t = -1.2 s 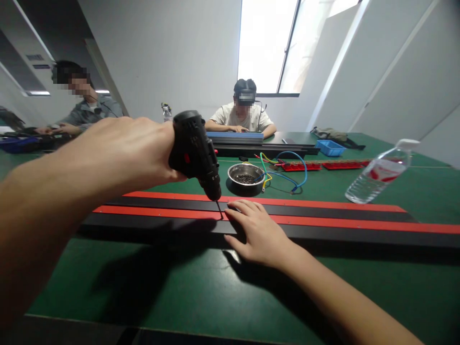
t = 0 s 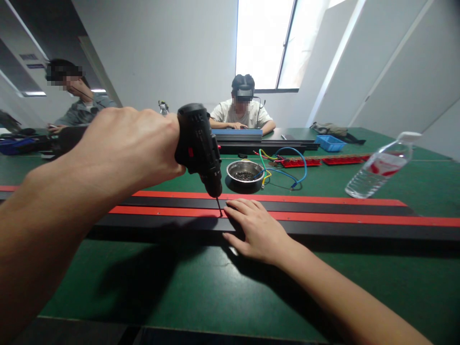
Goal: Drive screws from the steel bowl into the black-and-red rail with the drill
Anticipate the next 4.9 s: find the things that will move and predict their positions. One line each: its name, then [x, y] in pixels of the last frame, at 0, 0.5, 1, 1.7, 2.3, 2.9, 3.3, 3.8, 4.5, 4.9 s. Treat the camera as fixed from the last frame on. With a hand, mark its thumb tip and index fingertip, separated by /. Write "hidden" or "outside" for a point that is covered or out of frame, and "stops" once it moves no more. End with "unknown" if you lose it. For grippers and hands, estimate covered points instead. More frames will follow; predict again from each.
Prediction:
black cordless drill: [189, 144] [171, 152] [125, 201] [171, 187] [171, 187] [172, 187] [171, 187] [173, 188] [179, 193] [181, 195]
small black screw: hidden hidden hidden hidden hidden hidden hidden [241, 172] [253, 179] [258, 176]
left hand: [196, 164]/[173, 137] [185, 174]/[161, 149] [149, 217]/[137, 206] [184, 194]/[183, 192] [182, 194]/[183, 192] [184, 195]/[184, 193] [185, 195]/[183, 193] [185, 196]/[185, 193] [191, 200]/[190, 200] [191, 203]/[191, 202]
right hand: [224, 236]/[222, 211] [224, 235]/[221, 212] [226, 219]/[224, 219] [246, 174]/[247, 175] [240, 181]/[239, 181] [244, 176]/[243, 177] [245, 172]/[245, 174] [240, 172]/[243, 179] [252, 178]/[255, 185] [257, 174]/[258, 183]

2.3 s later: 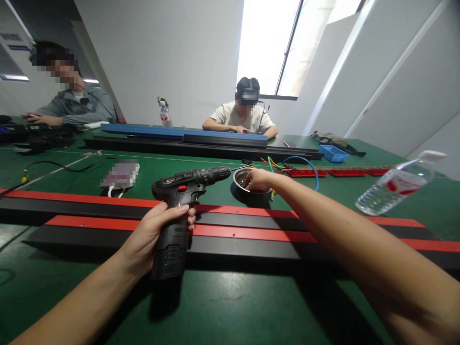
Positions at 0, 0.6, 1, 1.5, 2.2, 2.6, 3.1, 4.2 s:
black cordless drill: [178, 200] [179, 201] [179, 202] [180, 203] [187, 209] [190, 212] stops
small black screw: hidden hidden hidden [254, 182] [272, 193] [278, 191] stops
left hand: [191, 210]/[192, 207] [194, 212]/[192, 208] [195, 213]/[191, 209] [196, 214]/[194, 208] [203, 219]/[199, 216] [204, 224]/[200, 220] [202, 224]/[198, 220] [201, 226]/[198, 222]
right hand: [248, 191]/[247, 190] [253, 186]/[251, 186] [254, 181]/[254, 183] [253, 183]/[256, 191] [272, 193]/[273, 200] [280, 190]/[276, 198] [280, 189]/[277, 205] [282, 188]/[279, 204]

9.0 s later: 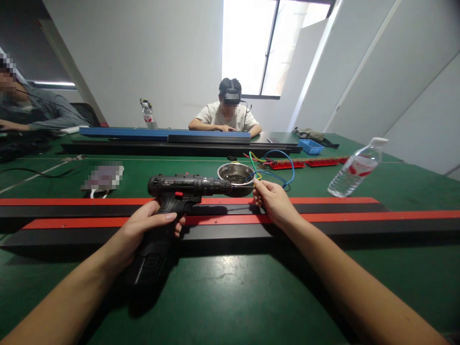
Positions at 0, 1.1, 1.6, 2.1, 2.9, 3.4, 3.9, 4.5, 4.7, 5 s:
black cordless drill: [171, 203] [144, 195] [137, 182] [193, 143] [209, 137] [179, 154] [144, 173] [164, 191] stops
small black screw: [254, 181] [237, 189] [220, 203] [220, 203] [220, 204] hidden hidden hidden hidden hidden
left hand: [181, 215]/[181, 210] [161, 212]/[149, 200] [144, 205]/[143, 175] [203, 157]/[191, 136] [215, 139]/[192, 129] unknown
right hand: [251, 177]/[256, 192] [237, 193]/[235, 192] [221, 221]/[218, 202] [221, 218]/[223, 201] [222, 218]/[222, 202] [222, 214]/[219, 203] [226, 199]/[223, 200] [239, 172]/[238, 172] [231, 176]/[233, 175] [231, 185]/[231, 184]

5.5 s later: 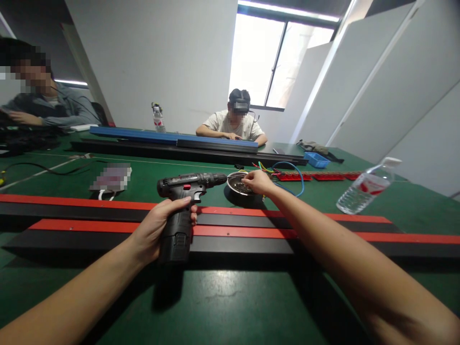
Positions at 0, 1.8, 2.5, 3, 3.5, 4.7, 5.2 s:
black cordless drill: [181, 200] hidden hidden hidden [220, 157] [220, 154] [205, 156]
small black screw: [243, 179] [266, 188] [235, 209] [228, 233] [239, 241] [237, 239] hidden
right hand: [242, 182]/[244, 187] [263, 183]/[268, 198] [239, 223]/[234, 216] [237, 243]/[227, 239] [243, 240]/[233, 237] stops

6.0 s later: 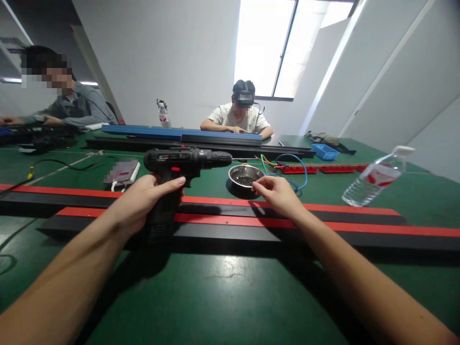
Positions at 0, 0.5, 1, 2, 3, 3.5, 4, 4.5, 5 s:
black cordless drill: [170, 178] [182, 191] [182, 190] [183, 192] [190, 197] stops
small black screw: hidden hidden hidden [248, 168] [270, 182] stops
left hand: [189, 183]/[183, 187] [196, 196]/[194, 195] [193, 197]/[193, 195] [194, 198]/[194, 195] [204, 205]/[201, 205] stops
right hand: [253, 185]/[253, 191] [246, 178]/[247, 180] [244, 184]/[245, 185] [246, 171]/[249, 175] [272, 179]/[275, 189] [270, 181]/[274, 188] [271, 176]/[272, 190] stops

